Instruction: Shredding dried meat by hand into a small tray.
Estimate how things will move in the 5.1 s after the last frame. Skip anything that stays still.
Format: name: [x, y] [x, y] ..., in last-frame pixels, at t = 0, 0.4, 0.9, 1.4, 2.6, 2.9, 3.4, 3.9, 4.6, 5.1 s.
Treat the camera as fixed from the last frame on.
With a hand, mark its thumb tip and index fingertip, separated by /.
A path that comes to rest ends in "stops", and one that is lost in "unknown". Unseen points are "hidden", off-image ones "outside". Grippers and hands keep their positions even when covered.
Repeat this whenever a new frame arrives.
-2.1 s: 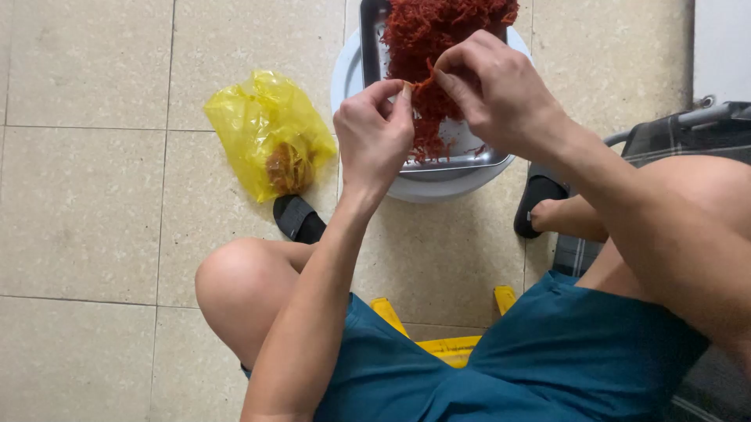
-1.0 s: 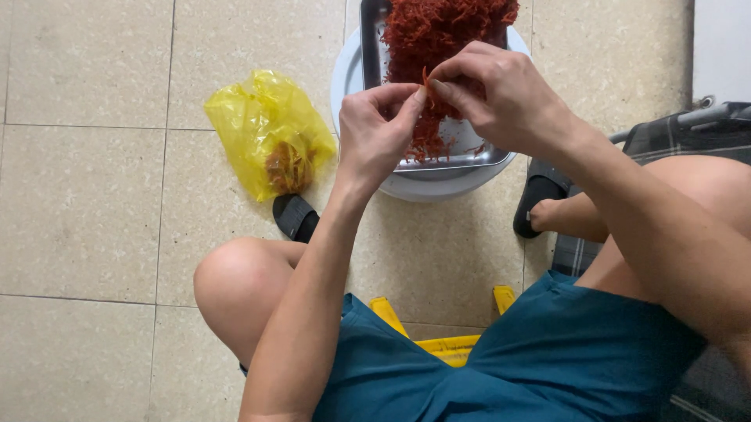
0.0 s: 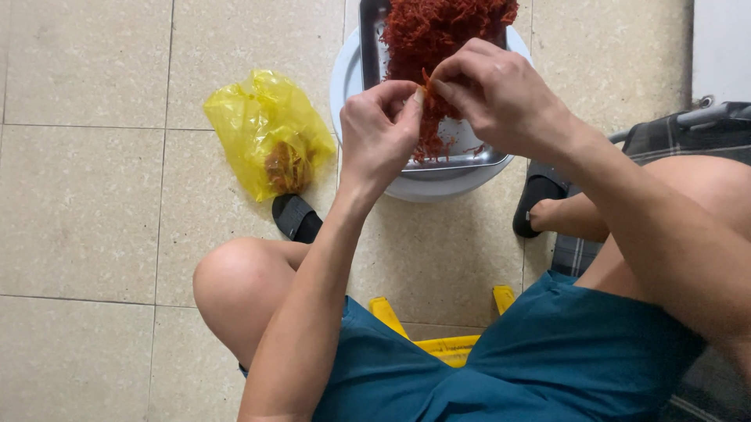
small strip of red dried meat: [426, 86] [446, 65] hidden hidden hidden hidden hidden hidden hidden hidden
small clump of red dried meat: hidden hidden hidden hidden [415, 103] [413, 102] [419, 108] [436, 91] [427, 92] [427, 91]
left hand: [416, 98]/[422, 94] [393, 102]/[395, 100] [407, 122]/[409, 123] [387, 143]/[396, 137] [401, 77]/[423, 71] [395, 80]/[414, 76] [418, 80]/[435, 83] [432, 102]/[431, 86] [419, 96]/[425, 86] [408, 100]/[422, 87]
right hand: [445, 88]/[439, 84] [463, 72]/[458, 60] [459, 110]/[447, 96] [430, 150]/[426, 157] [416, 117]/[410, 90] [428, 85]/[421, 74] [443, 71]/[435, 60] [445, 83]/[436, 64] [440, 77]/[433, 81] [442, 77]/[441, 81]

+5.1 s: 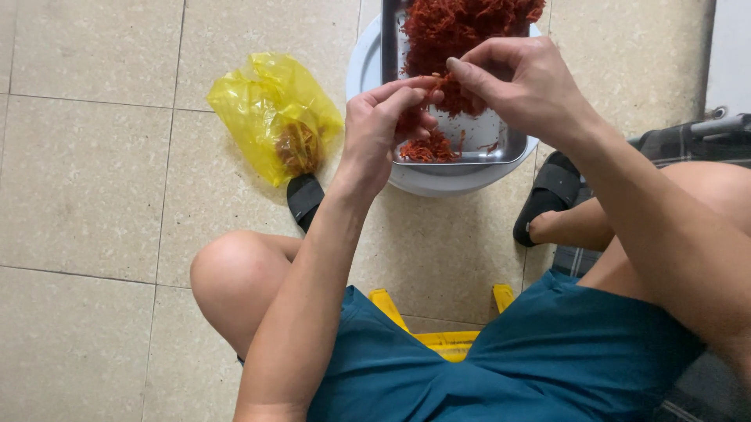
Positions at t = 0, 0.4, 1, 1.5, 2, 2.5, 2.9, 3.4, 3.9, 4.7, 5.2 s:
small clump of red dried meat: [437, 86] [434, 96] [430, 85] [443, 78] [439, 88] [441, 86] [435, 85] [420, 88] [421, 115] [441, 78] [448, 74]
left hand: [416, 94]/[432, 81] [429, 96]/[438, 87] [414, 81]/[427, 78] [437, 89]/[440, 80] [440, 98]/[445, 92] [434, 94]/[438, 90] [425, 92]/[430, 85] [416, 75]/[425, 82] [407, 64]/[427, 73] [428, 81]/[435, 70] [428, 88]/[436, 75]
right hand: [454, 72]/[452, 76] [465, 48]/[463, 57] [459, 72]/[458, 77] [459, 74]/[456, 77] [450, 86]/[445, 89] [488, 35]/[479, 50] [468, 70]/[452, 78] [463, 90]/[465, 92] [459, 100]/[455, 89] [462, 64]/[462, 62] [474, 53]/[470, 56]

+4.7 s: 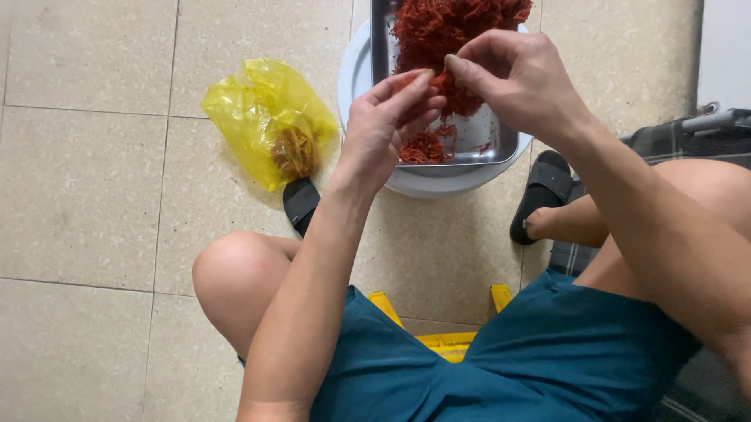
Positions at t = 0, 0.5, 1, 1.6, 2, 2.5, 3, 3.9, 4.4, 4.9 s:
left hand: [421, 84]/[428, 73] [421, 91]/[429, 78] [436, 86]/[441, 75] [422, 83]/[432, 78] [426, 84]/[432, 78] [419, 79]/[425, 74] [429, 88]/[433, 83] [419, 83]/[431, 84] [421, 91]/[430, 84] [413, 79]/[421, 77]
right hand: [454, 67]/[454, 65] [466, 56]/[462, 59] [453, 70]/[448, 68] [462, 70]/[449, 56] [452, 73]/[449, 75] [456, 89]/[449, 75] [464, 88]/[457, 75] [447, 82]/[447, 77] [449, 76]/[449, 72] [455, 69]/[455, 65]

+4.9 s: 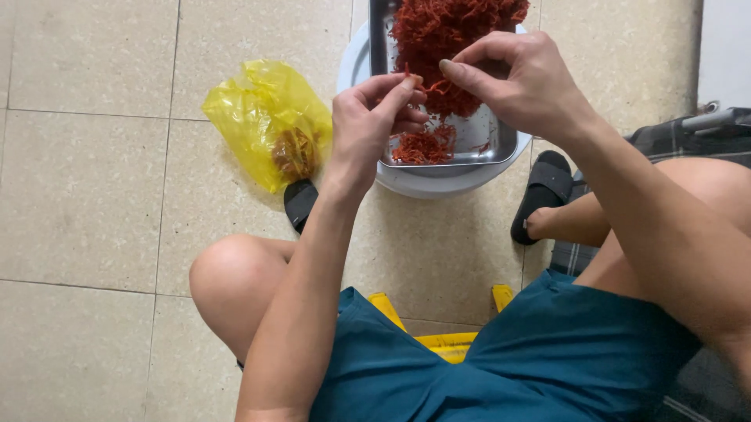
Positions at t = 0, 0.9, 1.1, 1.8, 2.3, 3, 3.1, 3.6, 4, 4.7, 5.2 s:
small clump of red dried meat: [417, 84] [422, 82] [415, 80] [426, 78] [427, 81] [378, 90] [392, 93] [422, 99] [402, 84] [422, 85] [425, 89]
left hand: [409, 83]/[417, 81] [424, 90]/[426, 84] [412, 83]/[416, 80] [423, 87]/[430, 85] [423, 92]/[427, 86] [382, 93]/[388, 89] [394, 97]/[396, 92] [419, 108]/[427, 103] [403, 88]/[405, 82] [420, 101]/[426, 91] [420, 99]/[434, 105]
right hand: [450, 73]/[450, 69] [437, 89]/[441, 86] [451, 77]/[450, 76] [443, 90]/[436, 82] [444, 91]/[436, 82] [461, 78]/[454, 68] [455, 96]/[459, 87] [438, 99]/[441, 89] [442, 108]/[445, 94] [437, 93]/[430, 84] [440, 98]/[432, 91]

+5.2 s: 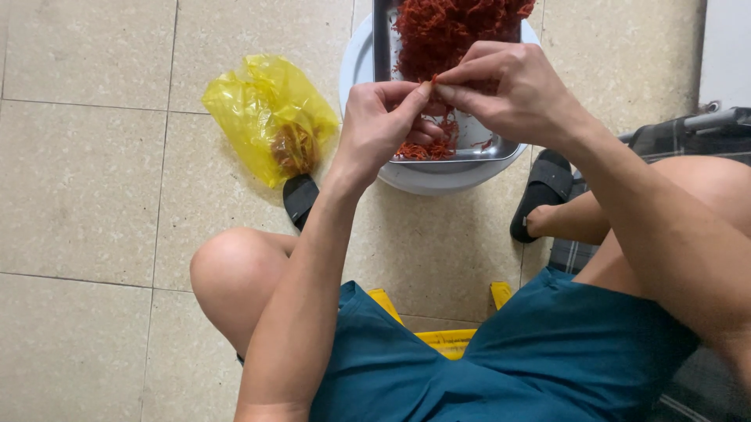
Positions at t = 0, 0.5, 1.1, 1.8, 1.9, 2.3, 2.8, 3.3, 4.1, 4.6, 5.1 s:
small clump of red dried meat: [432, 82] [433, 86] [428, 77] [435, 68] [434, 71] [402, 76] [427, 91] [436, 93] [439, 74] [438, 66] [435, 66]
left hand: [427, 91]/[440, 98] [433, 94]/[441, 98] [416, 85]/[421, 81] [427, 79]/[428, 74] [433, 88]/[433, 81] [403, 77]/[408, 76] [427, 104]/[419, 96] [431, 93]/[435, 89] [426, 82]/[433, 77] [427, 77]/[436, 61] [435, 80]/[439, 66]
right hand: [446, 91]/[439, 84] [450, 91]/[441, 83] [459, 74]/[450, 66] [455, 73]/[448, 67] [451, 76]/[444, 69] [467, 62]/[461, 55] [451, 95]/[452, 82] [456, 83]/[445, 58] [455, 68]/[447, 58] [456, 70]/[442, 84] [452, 70]/[452, 66]

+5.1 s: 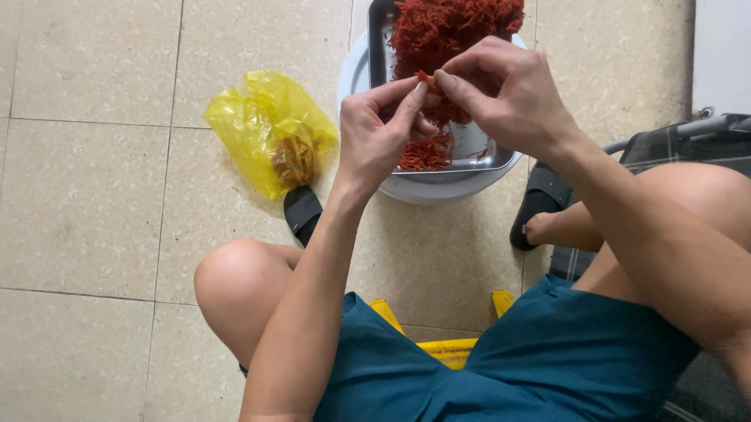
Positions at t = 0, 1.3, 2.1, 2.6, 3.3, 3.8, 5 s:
small clump of red dried meat: [426, 80] [424, 89] [420, 90] [428, 90] [430, 94] [408, 88] [420, 127]
left hand: [426, 93]/[429, 80] [421, 105]/[427, 89] [412, 98]/[419, 93] [423, 103]/[426, 94] [424, 108]/[430, 92] [404, 95]/[412, 88] [408, 139]/[415, 136]
right hand: [442, 84]/[442, 79] [435, 96]/[431, 86] [445, 87]/[440, 82] [447, 82]/[447, 78] [445, 92]/[441, 90] [445, 89]/[454, 87] [462, 122]/[453, 114]

